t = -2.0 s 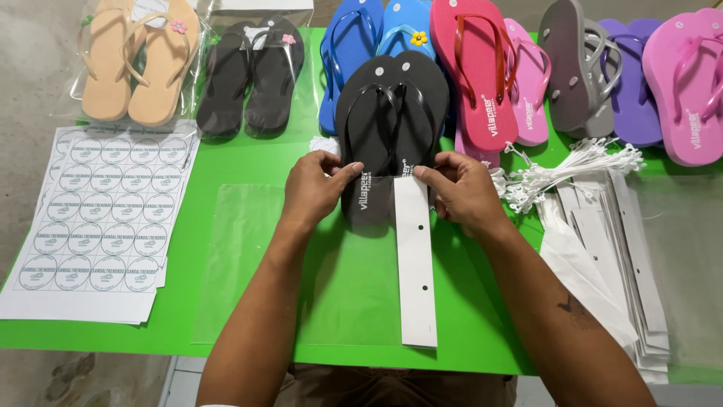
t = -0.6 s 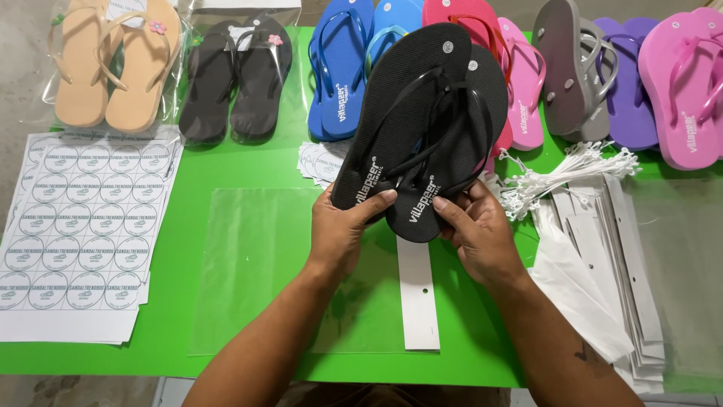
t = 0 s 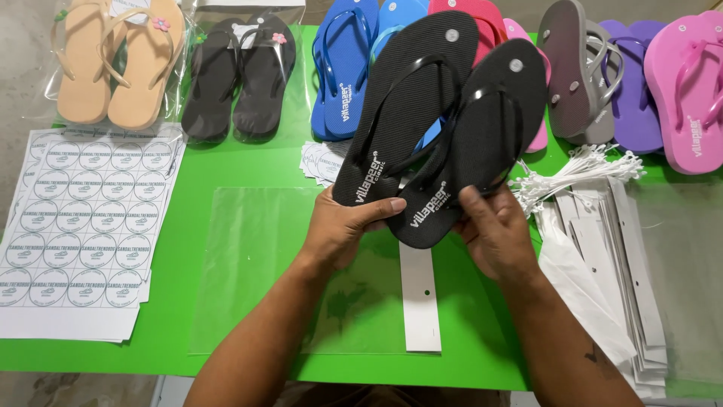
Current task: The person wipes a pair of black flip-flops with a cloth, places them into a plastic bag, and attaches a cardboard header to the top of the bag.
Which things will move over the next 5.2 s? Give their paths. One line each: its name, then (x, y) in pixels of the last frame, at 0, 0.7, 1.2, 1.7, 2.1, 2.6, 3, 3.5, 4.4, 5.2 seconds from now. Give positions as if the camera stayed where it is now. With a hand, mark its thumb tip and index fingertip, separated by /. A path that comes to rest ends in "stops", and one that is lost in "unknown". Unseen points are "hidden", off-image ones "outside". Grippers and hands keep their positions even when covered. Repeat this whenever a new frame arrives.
pair of black Villapeer flip-flops: (441, 130) (444, 180) (447, 191) (425, 190) (429, 203) (634, 244) (635, 269) (666, 268) (525, 289) (480, 293)
clear plastic bag with white header: (316, 269) (316, 269) (316, 269) (316, 269) (316, 269) (316, 269) (305, 273) (300, 275) (302, 273) (286, 246)
left hand: (407, 204)/(390, 187) (385, 231)/(376, 204) (384, 211)/(374, 185) (355, 161)/(352, 164) (356, 169)/(360, 164) (443, 276)/(431, 241) (431, 280)/(425, 250) (413, 269)/(416, 253) (402, 234)/(402, 192) (399, 228)/(409, 168)
right hand: (476, 185)/(466, 173) (519, 161)/(531, 163) (516, 163)/(529, 144) (495, 184)/(512, 137) (496, 214)/(513, 153) (713, 309)/(709, 263) (714, 336)/outside outside (581, 337)/(646, 280) (527, 340)/(578, 271)

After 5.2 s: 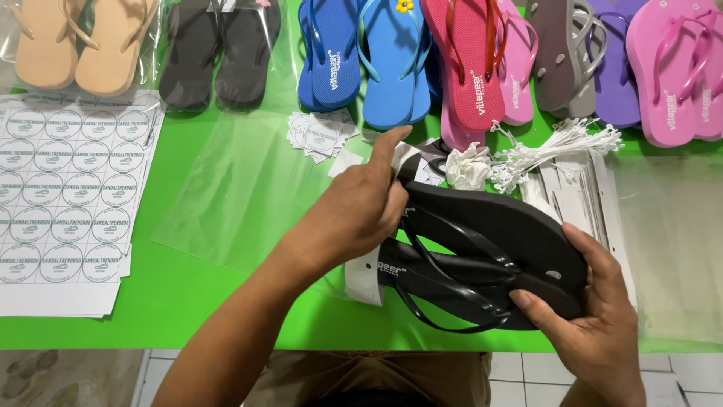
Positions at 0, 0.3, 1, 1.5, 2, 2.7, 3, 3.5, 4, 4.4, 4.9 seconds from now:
pair of black Villapeer flip-flops: (474, 256) (447, 265) (401, 265) (379, 254) (372, 253) (309, 230) (307, 217) (311, 207) (307, 223) (306, 226) (294, 222)
clear plastic bag with white header: (282, 209) (288, 212) (286, 217) (279, 231) (277, 231) (311, 247) (317, 225) (336, 218) (331, 225) (327, 228) (322, 225)
left hand: (398, 191)/(408, 130) (400, 207)/(423, 143) (331, 324)/(313, 266) (373, 316)/(360, 278) (360, 260)/(361, 213) (436, 284)/(446, 222) (432, 260)/(410, 205) (263, 185)/(260, 166) (244, 187)/(234, 157) (233, 207)/(230, 159) (207, 173)/(208, 155)
right hand: (520, 298)/(570, 231) (498, 299)/(533, 229) (473, 282)/(468, 259) (442, 286)/(448, 262) (435, 293)/(441, 260) (374, 258)/(392, 230) (380, 225)/(376, 185) (376, 221)/(389, 202) (375, 246)/(370, 223) (376, 242)/(367, 224) (386, 254)/(381, 227)

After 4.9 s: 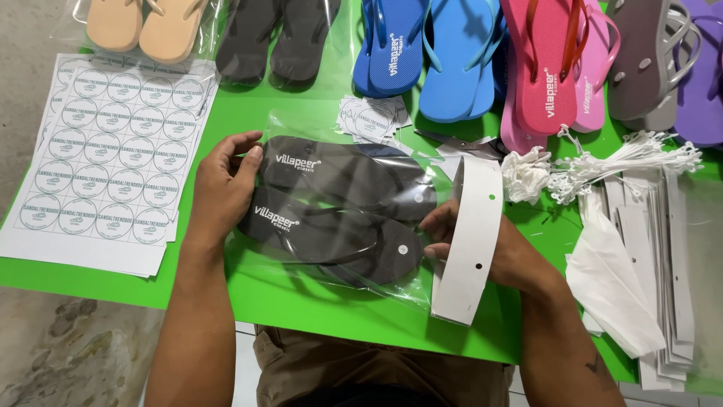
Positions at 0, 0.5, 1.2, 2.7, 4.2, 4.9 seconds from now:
square white logo sticker: hidden hidden hidden (408, 100) (446, 205) (532, 229)
left hand: (257, 150)/(260, 133) (291, 176)/(292, 140) (294, 178)/(301, 142) (407, 97)/(404, 102) (460, 188)/(443, 188) (413, 141)/(397, 140)
right hand: (428, 253)/(424, 224) (428, 238)/(435, 190) (507, 178)/(476, 186) (469, 193)/(488, 202) (467, 195)/(466, 186) (550, 235)/(543, 243)

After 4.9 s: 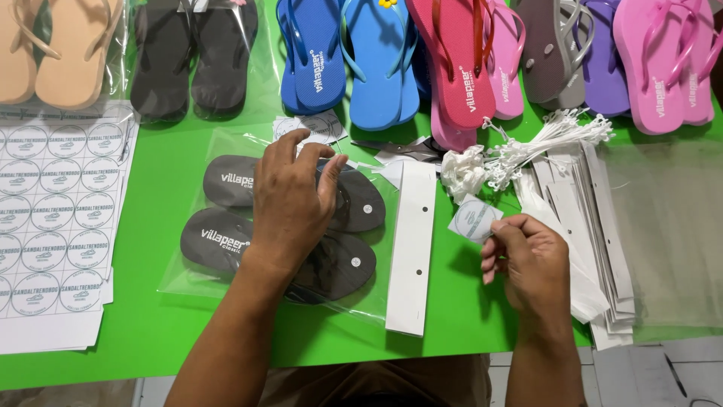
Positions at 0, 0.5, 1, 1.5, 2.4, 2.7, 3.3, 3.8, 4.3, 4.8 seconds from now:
pair of black Villapeer flip-flops: (288, 231) (288, 231) (288, 231) (288, 231) (335, 294) (338, 296) (369, 280) (385, 273) stops
clear plastic bag with white header: (300, 231) (300, 231) (300, 231) (298, 231) (343, 283) (346, 281) (370, 260) (381, 247) (375, 249) (379, 245)
square white logo sticker: (476, 219) (394, 234) (359, 230) (358, 230) (378, 226) (379, 239) (375, 207) (385, 202) stops
left hand: (342, 156)/(329, 155) (339, 155)/(334, 154) (331, 153)/(327, 153) (343, 160)/(320, 146) (357, 167)/(339, 193) (353, 170)/(349, 192) (320, 149)/(309, 190) (323, 146)/(314, 179) (322, 136)/(319, 167) (324, 142)/(319, 174)
right hand: (492, 223)/(488, 231) (429, 238)/(425, 242) (389, 222)/(389, 229) (415, 240)/(423, 227) (411, 175)/(390, 164) (419, 168)/(407, 159) (433, 146)/(426, 163) (449, 127)/(439, 159) (451, 126)/(433, 159) (442, 132)/(434, 164)

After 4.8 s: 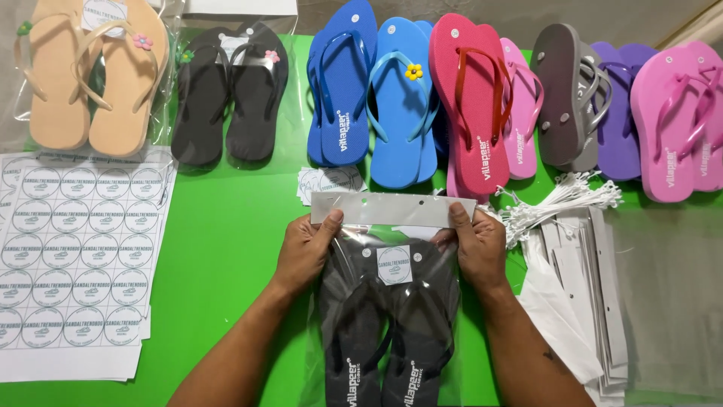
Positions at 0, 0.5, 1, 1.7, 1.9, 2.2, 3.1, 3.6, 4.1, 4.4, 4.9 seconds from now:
pair of black Villapeer flip-flops: (390, 326) (388, 327) (386, 330) (380, 337) (380, 335) (403, 283) (372, 259) (213, 76) (220, 78) stops
clear plastic bag with white header: (390, 314) (389, 314) (387, 317) (379, 324) (381, 322) (415, 261) (378, 237) (216, 61) (222, 61) stops
square white logo sticker: (394, 265) (393, 268) (394, 267) (388, 273) (388, 272) (439, 234) (399, 204) (210, 6) (221, 17) stops
left hand: (344, 210)/(339, 239) (348, 203)/(346, 230) (364, 216)/(351, 236) (315, 204)/(339, 233) (316, 208)/(342, 235) (289, 299)/(336, 295) (332, 330)/(320, 301) (197, 118)/(185, 121) (169, 125)/(117, 130) (245, 56)/(163, 3) (264, 78)/(206, 27)
right hand: (454, 201)/(444, 228) (461, 201)/(449, 230) (437, 209)/(436, 230) (434, 221)/(421, 233) (422, 227)/(424, 231) (497, 209)/(483, 217) (510, 233)/(479, 203) (463, 224)/(443, 206) (446, 225)/(427, 212) (442, 227)/(426, 216) (435, 228)/(422, 219)

